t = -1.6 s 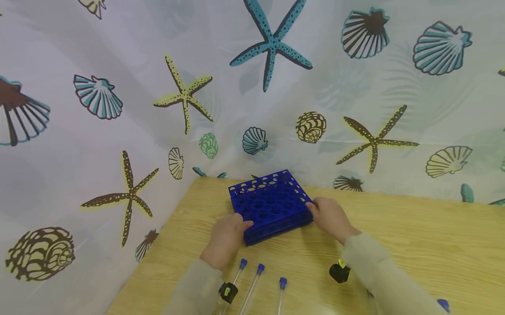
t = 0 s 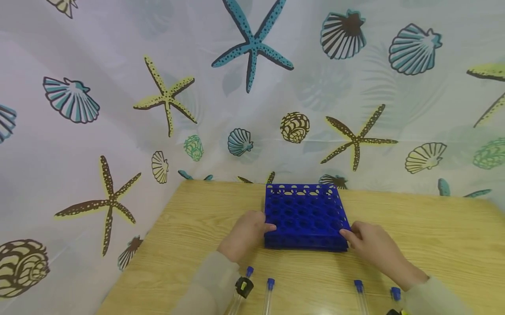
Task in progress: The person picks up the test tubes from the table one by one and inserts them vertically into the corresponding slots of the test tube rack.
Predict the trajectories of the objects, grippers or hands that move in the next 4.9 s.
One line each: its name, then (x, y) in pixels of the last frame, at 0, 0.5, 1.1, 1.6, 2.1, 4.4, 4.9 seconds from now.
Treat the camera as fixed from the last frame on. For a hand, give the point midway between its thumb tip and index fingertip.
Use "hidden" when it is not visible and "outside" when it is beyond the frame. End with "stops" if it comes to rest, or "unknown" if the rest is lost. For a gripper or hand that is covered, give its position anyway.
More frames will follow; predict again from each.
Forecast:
blue test tube rack: (305, 217) (319, 223) (325, 227) stops
clear test tube with blue cap: hidden hidden hidden hidden hidden (426, 292) (410, 254)
left hand: (271, 226) (281, 230) (286, 229) (288, 228) (288, 234) stops
right hand: (342, 234) (357, 243) (364, 249) (363, 250) (382, 246) (414, 279) (399, 231)

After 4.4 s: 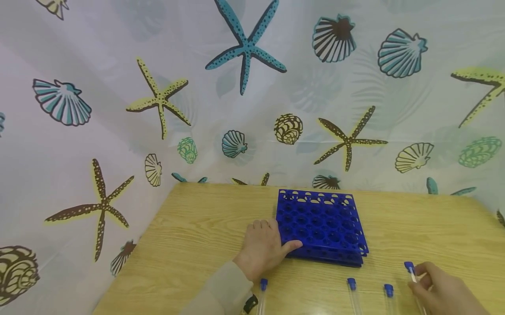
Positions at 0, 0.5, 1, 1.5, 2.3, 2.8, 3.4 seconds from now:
clear test tube with blue cap: (417, 288) (401, 250) (382, 227) (372, 225) (365, 233) stops
right hand: (405, 276) (390, 229) (381, 209) (371, 208) (362, 217) (361, 220) (362, 223)

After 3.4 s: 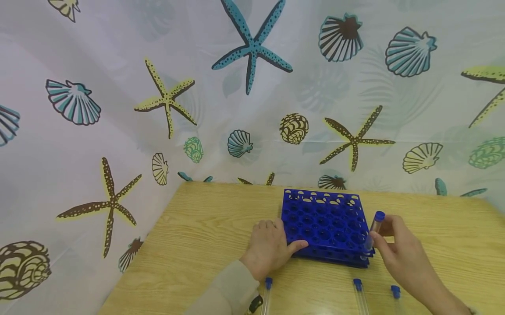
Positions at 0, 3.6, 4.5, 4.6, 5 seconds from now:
clear test tube with blue cap: (399, 306) (413, 294) (400, 245) (399, 241) (395, 223)
right hand: (368, 224) (403, 279) (389, 219) (390, 216) (391, 202)

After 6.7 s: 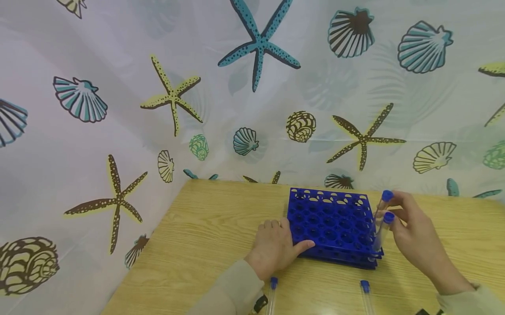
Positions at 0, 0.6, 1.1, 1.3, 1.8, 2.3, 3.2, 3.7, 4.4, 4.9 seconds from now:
clear test tube with blue cap: (369, 305) (369, 305) (369, 305) (369, 305) (369, 305) (369, 305) (369, 305) (369, 305) (376, 305) (387, 303)
right hand: (381, 205) (378, 209) (377, 212) (376, 212) (374, 216) (387, 224) (367, 275) (366, 292) (369, 298) unknown

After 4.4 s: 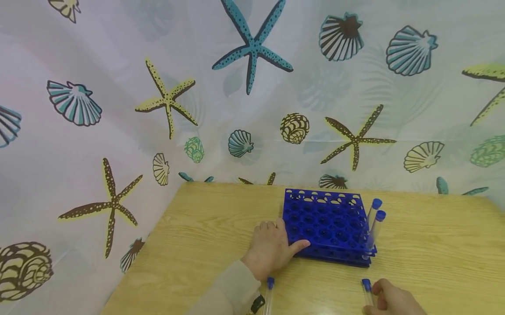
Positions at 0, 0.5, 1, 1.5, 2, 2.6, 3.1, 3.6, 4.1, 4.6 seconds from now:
clear test tube with blue cap: (370, 302) (381, 300) (392, 297) (404, 274) (404, 241) (393, 205) (378, 195) (372, 200) (367, 205) (365, 209)

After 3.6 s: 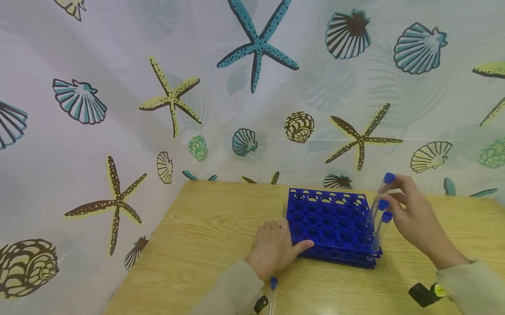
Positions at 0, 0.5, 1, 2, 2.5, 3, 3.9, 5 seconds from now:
clear test tube with blue cap: (378, 200) (373, 205) (370, 210) stops
right hand: (379, 187) (375, 192) (375, 201) (372, 200) (376, 205) (377, 226) (364, 242) (365, 241)

